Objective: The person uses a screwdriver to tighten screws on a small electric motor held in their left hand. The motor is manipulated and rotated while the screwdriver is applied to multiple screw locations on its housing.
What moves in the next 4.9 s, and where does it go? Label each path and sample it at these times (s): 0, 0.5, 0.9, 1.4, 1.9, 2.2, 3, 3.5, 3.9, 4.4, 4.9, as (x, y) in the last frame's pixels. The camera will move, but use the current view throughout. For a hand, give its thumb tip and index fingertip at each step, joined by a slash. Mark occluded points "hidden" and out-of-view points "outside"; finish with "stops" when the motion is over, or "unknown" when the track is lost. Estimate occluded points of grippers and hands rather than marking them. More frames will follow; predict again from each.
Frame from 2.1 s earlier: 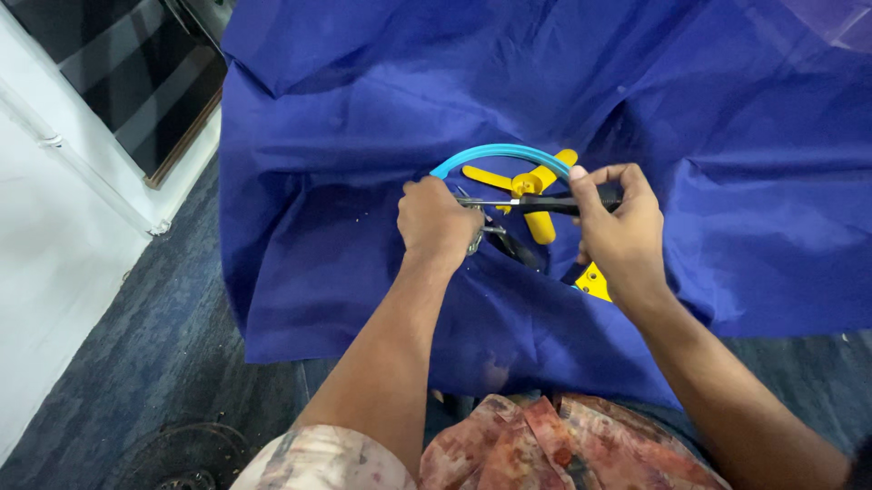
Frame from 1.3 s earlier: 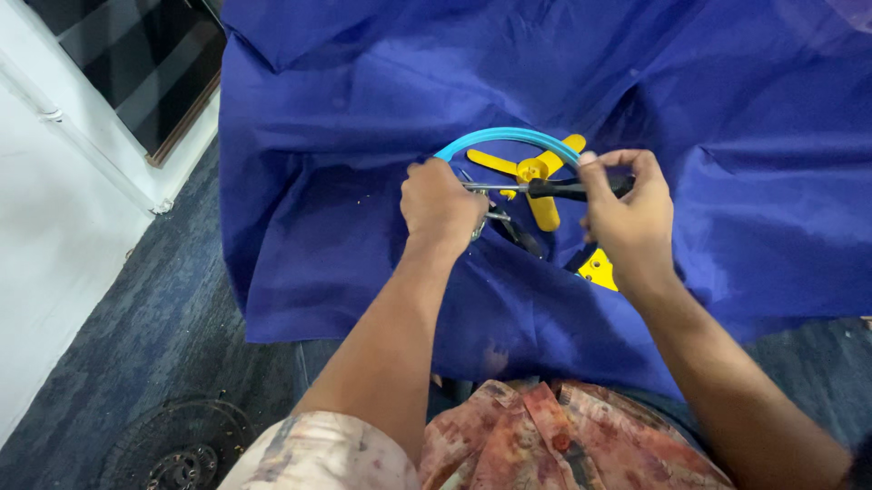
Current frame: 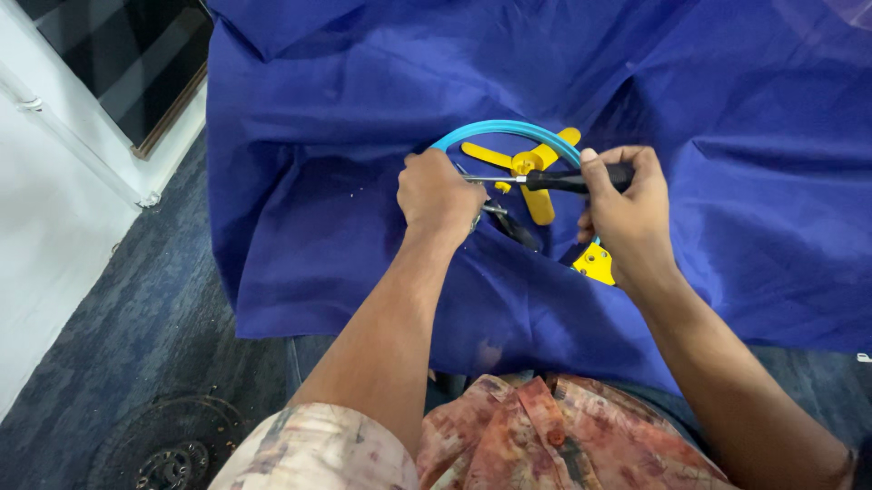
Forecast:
small metal electric motor: (473, 210) (472, 209) (470, 208) (474, 206) (471, 208) (474, 206) (479, 201) (478, 198) (480, 199) (488, 205) (487, 197)
right hand: (587, 156)/(605, 161) (597, 161)/(607, 146) (592, 162)/(605, 144) (593, 154)/(601, 156) (595, 160)/(599, 154) (583, 163)/(607, 156) (574, 176)/(588, 158) (580, 166)/(586, 165) (589, 155)/(595, 169) (602, 148)/(604, 160) (596, 155)/(609, 140)

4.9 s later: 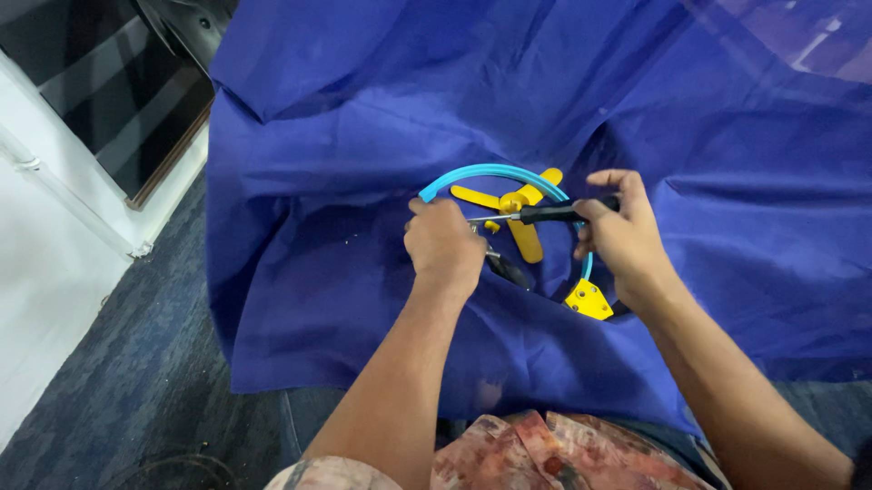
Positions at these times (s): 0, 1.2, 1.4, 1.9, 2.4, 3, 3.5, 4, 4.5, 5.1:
black-handled screwdriver: (537, 214) (533, 221) (535, 217) (537, 215) (524, 228) (519, 241) (516, 238) (513, 256) (517, 260) (525, 256)
small metal electric motor: (477, 238) (472, 237) (474, 237) (477, 238) (461, 242) (459, 246) (456, 248) (456, 247) (459, 246) (460, 240)
left hand: (471, 235)/(439, 211) (471, 239)/(440, 216) (476, 237)/(444, 214) (480, 247)/(436, 213) (466, 234)/(436, 221) (460, 230)/(436, 215) (463, 241)/(433, 223) (451, 233)/(440, 220) (456, 239)/(446, 211) (467, 233)/(447, 213)
right hand: (577, 198)/(588, 183) (564, 197)/(570, 219) (570, 208)/(582, 190) (567, 212)/(577, 199) (551, 231)/(562, 234) (526, 251)/(533, 238) (532, 253)/(532, 243) (514, 262)/(521, 279) (525, 256)/(515, 275) (547, 243)/(523, 271)

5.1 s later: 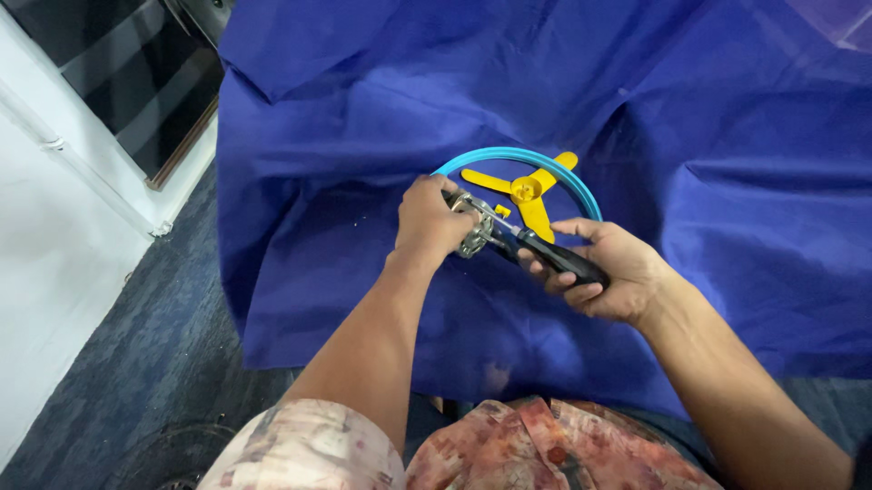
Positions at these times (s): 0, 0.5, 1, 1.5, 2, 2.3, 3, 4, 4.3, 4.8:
small metal electric motor: (469, 225) (470, 214) (452, 223) (438, 215) (453, 220) (461, 217) (457, 224) (465, 222) stops
left hand: (476, 218)/(456, 197) (481, 243)/(457, 188) (472, 238)/(420, 201) (445, 217)/(407, 209) (464, 217)/(433, 196) (481, 236)/(437, 191) (461, 233)/(430, 205) (467, 227)/(450, 192) stops
right hand: (557, 229)/(531, 257) (549, 242)/(546, 241) (549, 241)/(547, 249) (556, 238)/(551, 254) (546, 233)/(540, 240) (543, 234)/(539, 240) (542, 229)/(535, 234) (535, 247)/(532, 229) (531, 245)/(526, 226) (537, 250)/(536, 221)

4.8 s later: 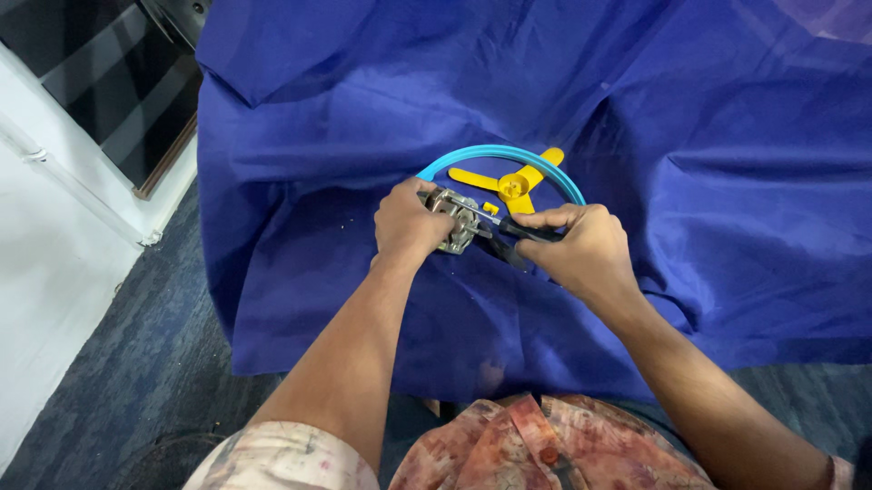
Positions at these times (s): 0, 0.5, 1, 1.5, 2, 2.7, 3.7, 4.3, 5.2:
right hand: (522, 247)/(520, 218) (517, 249)/(511, 227) (515, 241)/(511, 236) (537, 222)/(534, 240) (514, 248)/(519, 234) (518, 239)/(519, 256) (511, 242)/(520, 202) (512, 229)/(529, 212) (521, 228)/(535, 189)

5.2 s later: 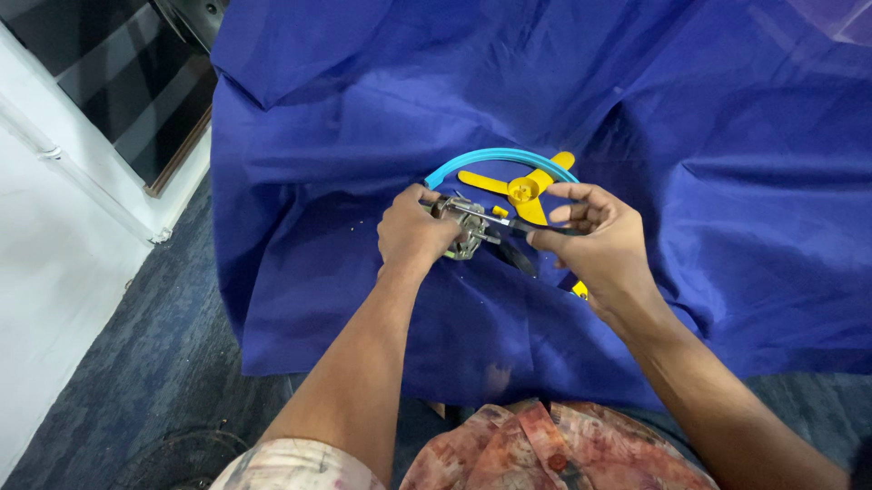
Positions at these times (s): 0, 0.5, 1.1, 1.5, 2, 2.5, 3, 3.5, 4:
right hand: (533, 233)/(547, 193) (533, 238)/(546, 195) (539, 222)/(541, 224) (532, 234)/(545, 211) (534, 237)/(546, 215) (535, 237)/(542, 228) (542, 232)/(534, 243) (542, 229)/(541, 234) (545, 228)/(546, 236)

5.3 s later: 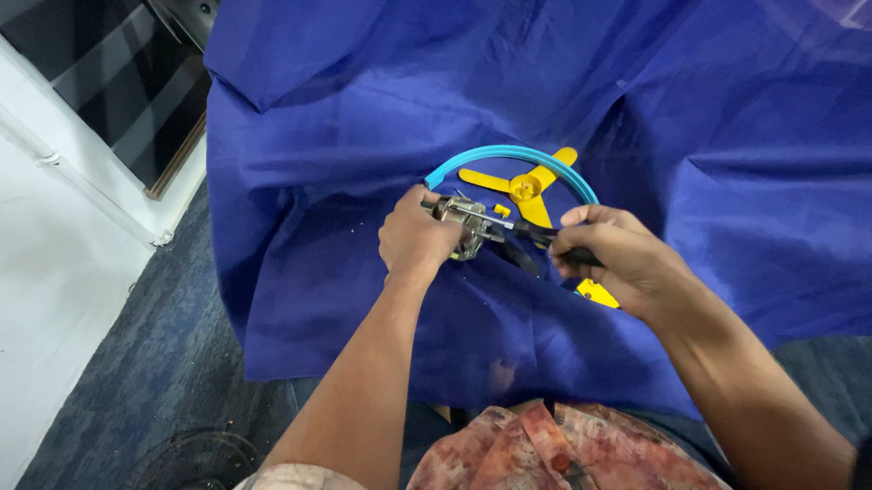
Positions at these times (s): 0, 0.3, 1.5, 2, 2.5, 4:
black-handled screwdriver: (529, 231) (534, 217) (520, 202) (519, 208) (519, 205) (526, 210)
right hand: (555, 236)/(561, 226) (566, 200)/(570, 209) (565, 181)/(566, 191) (567, 188)/(568, 199) (562, 191)/(573, 185) (566, 191)/(572, 202)

